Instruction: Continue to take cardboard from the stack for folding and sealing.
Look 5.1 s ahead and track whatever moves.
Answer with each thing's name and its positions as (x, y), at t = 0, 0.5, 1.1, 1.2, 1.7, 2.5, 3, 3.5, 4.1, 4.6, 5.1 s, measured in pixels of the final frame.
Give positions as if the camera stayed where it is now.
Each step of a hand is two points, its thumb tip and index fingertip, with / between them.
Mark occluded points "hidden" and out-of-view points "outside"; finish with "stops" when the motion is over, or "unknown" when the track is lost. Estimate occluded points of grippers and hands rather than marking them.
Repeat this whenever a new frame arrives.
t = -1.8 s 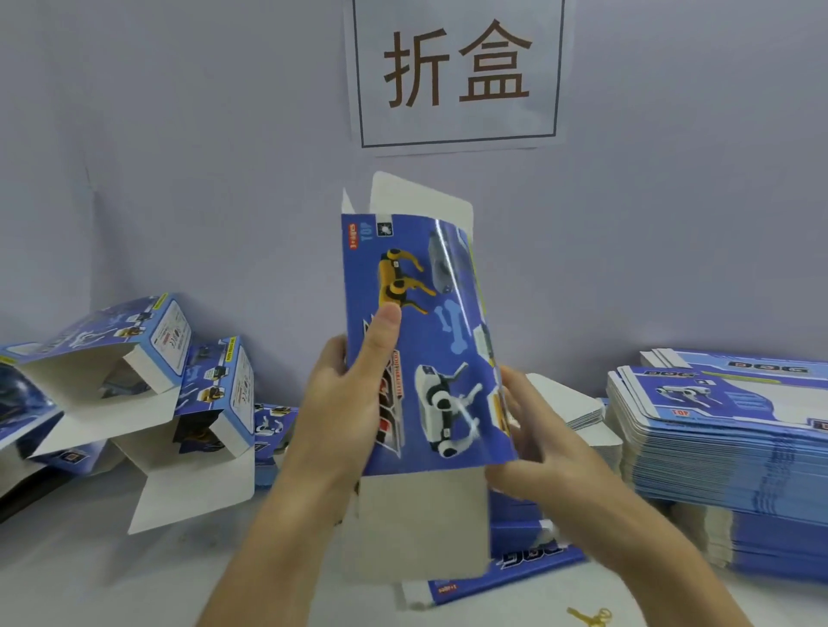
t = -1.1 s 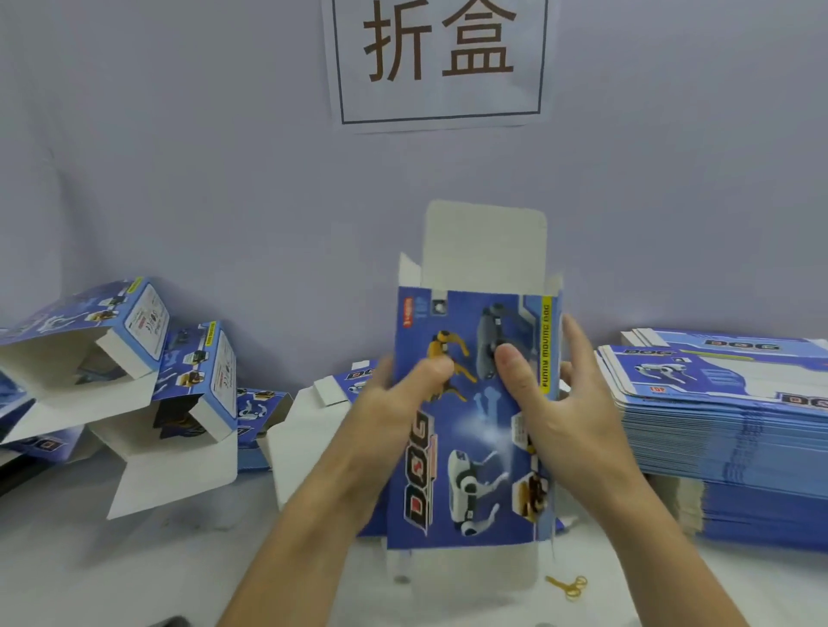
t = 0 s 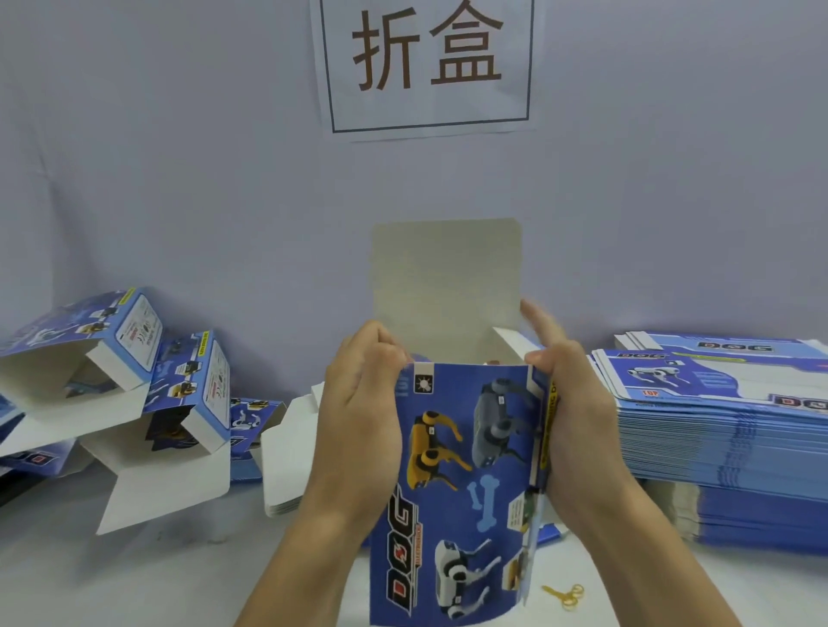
blue robot dog toy box: (458, 478) (452, 465) (434, 453) (434, 453) (437, 456) (448, 458) (441, 463) (433, 456) (440, 453) (329, 336) (527, 323)
left hand: (397, 349)/(395, 383) (365, 330)/(395, 310) (376, 333)/(398, 316) (373, 337)/(396, 323) (360, 307)/(396, 323) (374, 307)/(401, 323) (371, 311)/(400, 330) (436, 355)/(399, 321) (430, 354)/(429, 345) (187, 282)/(185, 300) (430, 352)/(375, 312)
right hand: (529, 370)/(505, 293) (534, 352)/(508, 333) (521, 338)/(496, 302) (517, 340)/(498, 314) (503, 310)/(491, 328) (503, 324)/(489, 326) (493, 330)/(486, 325) (494, 333)/(471, 335) (509, 358)/(483, 358) (512, 322)/(499, 361) (578, 301)/(603, 278)

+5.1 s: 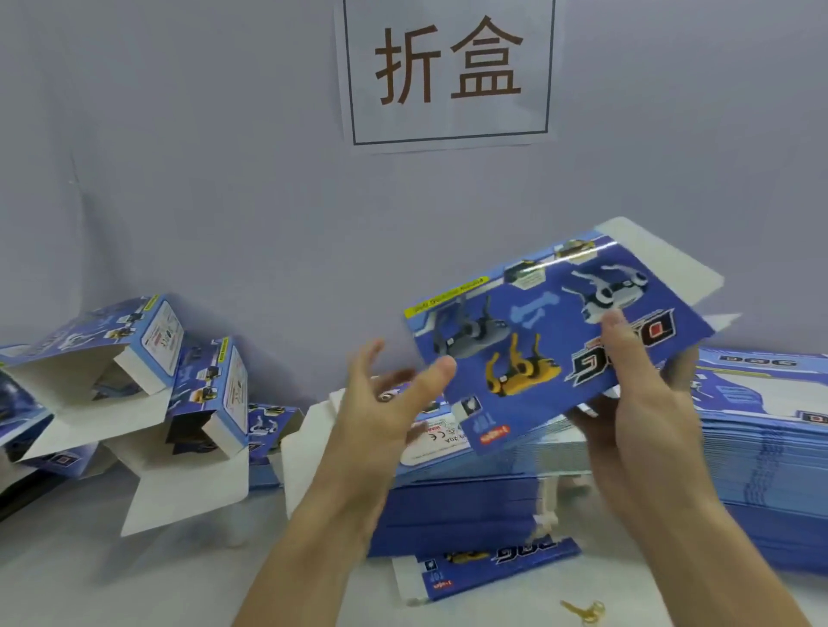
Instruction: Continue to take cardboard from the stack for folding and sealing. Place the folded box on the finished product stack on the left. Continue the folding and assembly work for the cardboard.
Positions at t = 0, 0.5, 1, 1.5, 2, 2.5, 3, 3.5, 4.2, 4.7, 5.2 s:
blue robot dog toy box: (550, 336) (460, 459) (474, 499) (479, 487) (483, 487) (172, 233) hidden hidden hidden hidden hidden
blue robot dog toy box: (430, 440) (430, 440) (430, 440) (430, 440) (430, 440) (430, 440) (450, 404) (516, 313) (519, 336) (504, 322) (407, 361)
left hand: (456, 364)/(397, 322) (430, 362)/(405, 294) (405, 363)/(416, 384) (416, 359)/(417, 358) (443, 389)/(451, 340) (251, 322)/(272, 325) (438, 437)/(422, 441) (426, 379)/(364, 347) (446, 383)/(472, 350) (443, 426)/(397, 286) (357, 301)/(341, 307)
right hand: (604, 315)/(627, 292) (491, 393)/(524, 299) (534, 366)/(512, 346) (532, 374)/(519, 360) (537, 381)/(517, 345) (624, 354)/(568, 345) (477, 412)/(472, 455) (548, 374)/(537, 366) (493, 416)/(520, 354) (500, 421)/(565, 332) (490, 382)/(518, 301)

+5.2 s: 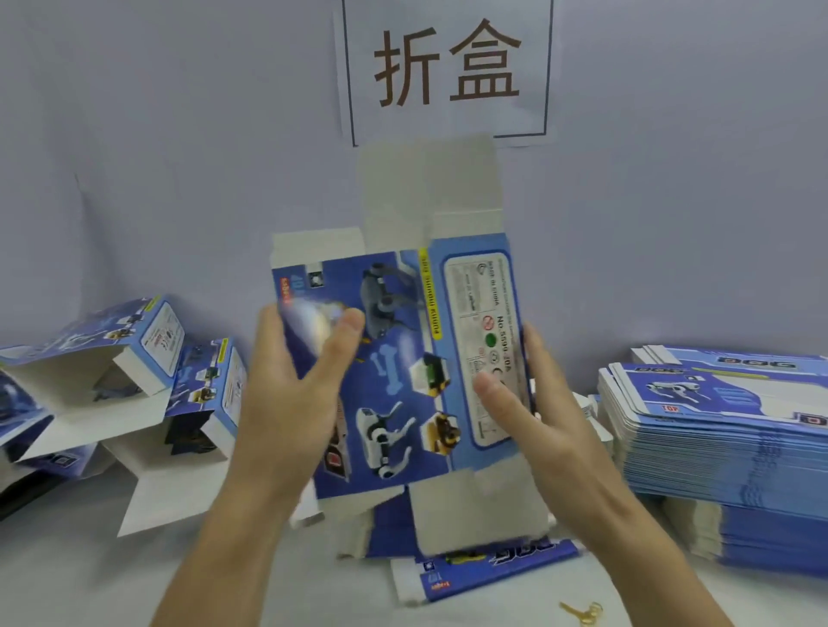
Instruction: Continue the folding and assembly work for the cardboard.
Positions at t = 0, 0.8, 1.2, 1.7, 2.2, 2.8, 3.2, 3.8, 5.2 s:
blue robot dog toy box: (404, 362) (459, 419) (476, 473) (461, 482) (472, 484) (459, 469) (462, 472) (469, 476) (456, 470)
left hand: (355, 303)/(339, 308) (421, 338)/(382, 272) (428, 367)/(411, 308) (407, 332)/(409, 335) (393, 360)/(393, 291) (427, 361)/(436, 349) (425, 354)/(428, 341) (465, 380)/(439, 349) (429, 369)/(419, 344)
right hand: (487, 383)/(515, 303) (508, 391)/(511, 311) (488, 385)/(554, 297) (485, 374)/(476, 332) (527, 366)/(500, 302) (517, 386)/(491, 335) (517, 383)/(492, 336) (487, 398)/(510, 352) (503, 392)/(497, 357)

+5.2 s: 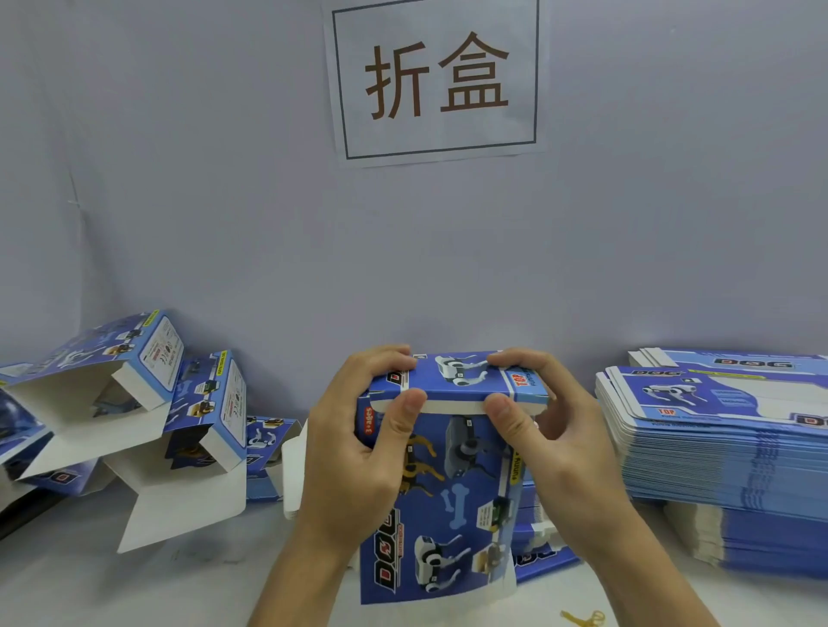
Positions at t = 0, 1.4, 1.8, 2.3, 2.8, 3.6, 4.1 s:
blue robot dog toy box: (446, 481) (455, 479) (453, 483) (458, 484) (322, 324) (462, 467) (475, 505)
left hand: (418, 380)/(410, 354) (392, 353)/(423, 358) (449, 406)/(444, 377) (443, 407)/(437, 382) (197, 346)/(216, 347) (429, 371)/(395, 307) (402, 380)/(416, 407)
right hand: (495, 400)/(489, 365) (528, 369)/(507, 364) (519, 405)/(518, 405) (509, 401)/(504, 396) (421, 388)/(412, 447) (476, 398)/(514, 297) (510, 367)/(498, 361)

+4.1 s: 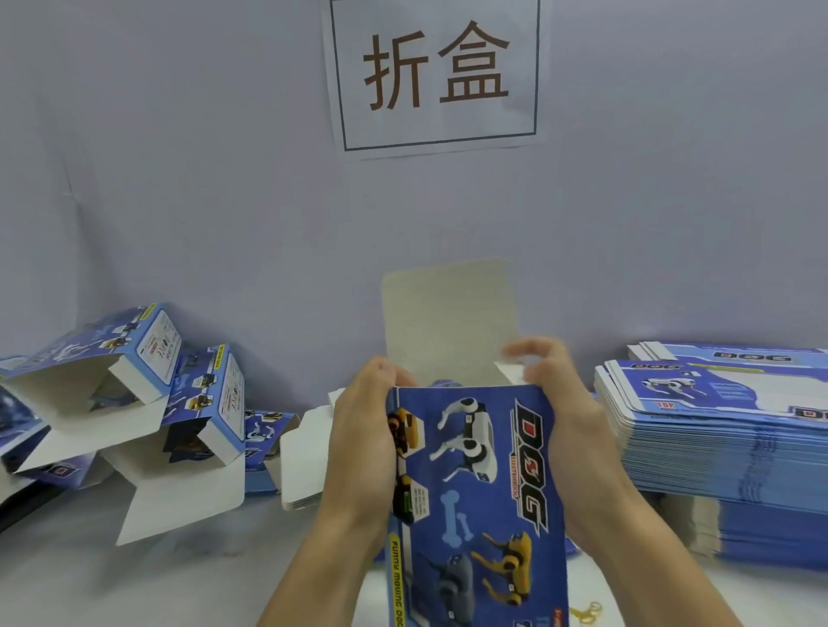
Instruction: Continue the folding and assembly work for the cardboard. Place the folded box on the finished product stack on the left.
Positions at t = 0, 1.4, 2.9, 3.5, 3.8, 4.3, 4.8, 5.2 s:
blue robot dog toy box: (474, 498) (472, 490) (470, 480) (36, 280) hidden hidden hidden hidden
blue robot dog toy box: (432, 407) (432, 407) (432, 407) (432, 407) (423, 414) (430, 414) (572, 331) (475, 346)
left hand: (401, 372)/(415, 400) (397, 369)/(386, 299) (452, 401)/(411, 315) (367, 395)/(352, 359) (417, 448)/(396, 424) (431, 454)/(416, 437) (527, 404)/(518, 377) (423, 394)/(426, 391)
right hand: (510, 360)/(497, 353) (526, 388)/(506, 329) (538, 371)/(519, 336) (532, 396)/(511, 382) (477, 426)/(467, 451) (461, 422)/(452, 466) (538, 358)/(533, 358) (513, 395)/(524, 369)

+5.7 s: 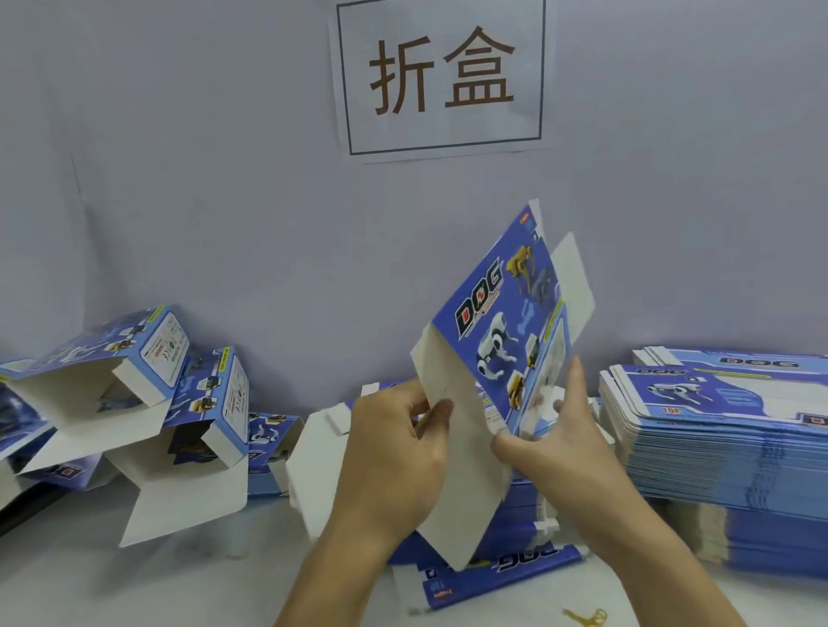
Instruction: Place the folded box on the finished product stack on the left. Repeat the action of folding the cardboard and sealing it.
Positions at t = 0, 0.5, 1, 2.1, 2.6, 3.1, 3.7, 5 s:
blue robot dog toy box: (505, 349) (481, 352) (489, 373) (481, 464) (481, 486) (469, 483) (475, 472) (462, 469)
left hand: (449, 392)/(468, 396) (483, 455)/(436, 327) (444, 363)/(445, 383) (413, 348)/(401, 298) (426, 355)/(432, 379) (431, 376)/(414, 345) (470, 382)/(429, 354) (413, 358)/(429, 345)
right hand: (478, 423)/(544, 331) (526, 428)/(525, 342) (512, 386)/(518, 344) (503, 369)/(543, 291) (557, 370)/(532, 355) (494, 370)/(494, 338) (525, 368)/(518, 361) (518, 366)/(512, 353)

